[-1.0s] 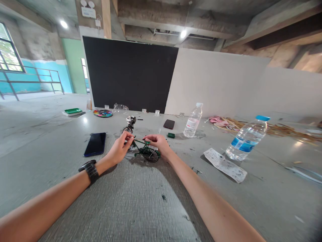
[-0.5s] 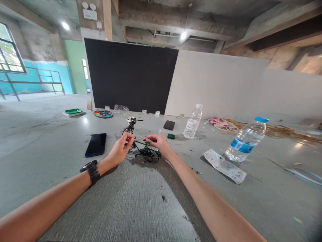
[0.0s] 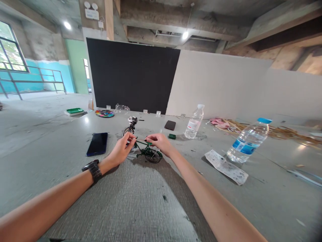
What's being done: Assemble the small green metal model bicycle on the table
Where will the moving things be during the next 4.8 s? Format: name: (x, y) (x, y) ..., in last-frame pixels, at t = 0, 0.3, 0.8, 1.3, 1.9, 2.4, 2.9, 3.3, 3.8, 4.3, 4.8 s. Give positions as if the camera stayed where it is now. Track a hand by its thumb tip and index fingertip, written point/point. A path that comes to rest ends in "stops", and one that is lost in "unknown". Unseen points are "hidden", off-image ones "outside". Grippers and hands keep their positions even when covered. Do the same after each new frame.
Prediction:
green metal model bicycle: (144, 151) (145, 151) (145, 152) (142, 149) (141, 144) stops
small black screwdriver: (145, 141) (145, 141) (146, 142) (149, 138) (152, 134) (154, 132) (155, 131) (161, 131) (161, 134) hidden hidden

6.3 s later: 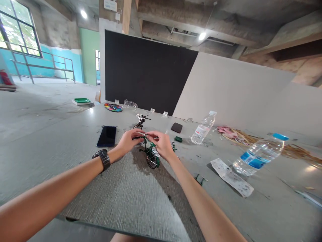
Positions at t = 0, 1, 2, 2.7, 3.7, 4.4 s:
small black screwdriver: hidden (160, 146) (160, 146) (155, 141) stops
right hand: (147, 136)/(145, 136) (158, 137)/(157, 136) (164, 146)/(165, 147) (157, 141)/(151, 140) (158, 140)/(152, 140) (155, 140)/(152, 140)

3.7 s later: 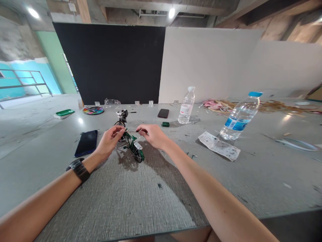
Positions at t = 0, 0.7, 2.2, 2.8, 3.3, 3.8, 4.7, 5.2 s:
green metal model bicycle: (131, 144) (130, 145) (128, 145) (115, 146) (106, 146) (109, 138) (117, 134) (111, 131)
small black screwdriver: (138, 131) (139, 131) (137, 132) (126, 130) (115, 131) (118, 126) (126, 112) (137, 135)
right hand: (140, 131)/(135, 132) (139, 131)/(136, 132) (140, 129)/(135, 134) (135, 131)/(133, 134) (132, 133)/(134, 136) unknown

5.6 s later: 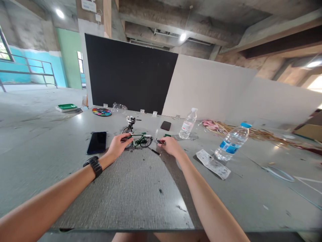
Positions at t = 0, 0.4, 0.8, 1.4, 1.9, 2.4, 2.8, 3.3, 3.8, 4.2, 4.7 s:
small silver and black bicycle handlebar: (160, 142) (160, 141) (160, 142) (159, 143) (158, 143) (159, 144) (154, 142) (140, 146) (136, 145) (137, 147) (137, 149)
left hand: (133, 138)/(132, 136) (133, 138)/(132, 135) (130, 141)/(129, 135) (129, 139)/(126, 134) (118, 127)/(119, 130) (126, 136)/(122, 136) (136, 141)/(134, 139) (139, 149)/(140, 140) (137, 146)/(138, 144) (138, 147)/(139, 145) (138, 147)/(141, 147)
right hand: (160, 144)/(159, 142) (161, 144)/(160, 142) (161, 144)/(160, 144) (161, 145)/(159, 144) (159, 146)/(158, 142) (159, 145)/(158, 144) (154, 145)/(153, 142) (141, 149)/(140, 146) (155, 145)/(155, 141) (162, 143)/(161, 141) (162, 152)/(161, 149)

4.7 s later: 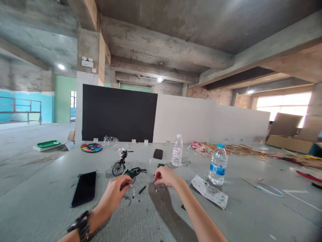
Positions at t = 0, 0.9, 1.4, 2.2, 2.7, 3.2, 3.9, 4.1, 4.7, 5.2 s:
small silver and black bicycle handlebar: (130, 187) (131, 188) (128, 184) (129, 186) (132, 186) (131, 189) (131, 182) (130, 180) (127, 180) (132, 177)
left hand: (130, 184)/(133, 184) (132, 182)/(134, 182) (132, 181)/(130, 179) (131, 184)/(131, 180) (134, 185)/(134, 182) (134, 186)/(134, 183) (130, 179)/(129, 176) (130, 176)/(126, 172) (128, 174)/(124, 171) (132, 179)/(130, 173)
right hand: (156, 186)/(155, 182) (158, 188)/(157, 188) (157, 190)/(157, 189) (157, 189)/(157, 186) (160, 188)/(159, 188) (159, 189)/(158, 189) (138, 176)/(139, 179) (132, 176)/(134, 179) (130, 175)/(132, 177) (135, 171)/(136, 175)

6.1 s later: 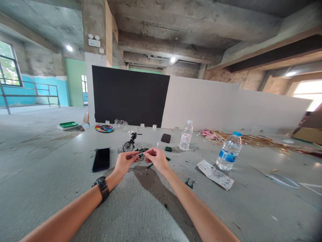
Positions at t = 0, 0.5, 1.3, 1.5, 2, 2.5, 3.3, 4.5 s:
left hand: (140, 155)/(140, 152) (141, 155)/(139, 153) (140, 155)/(137, 155) (140, 155)/(137, 155) (141, 159)/(139, 159) (142, 157)/(140, 159) (138, 154)/(136, 156) (139, 154)/(136, 156)
right hand: (143, 153)/(146, 155) (143, 154)/(147, 155) (141, 155)/(145, 156) (140, 156)/(145, 156) (142, 159)/(141, 162) (147, 153)/(144, 154) (154, 165)/(152, 163) (150, 167)/(144, 169)

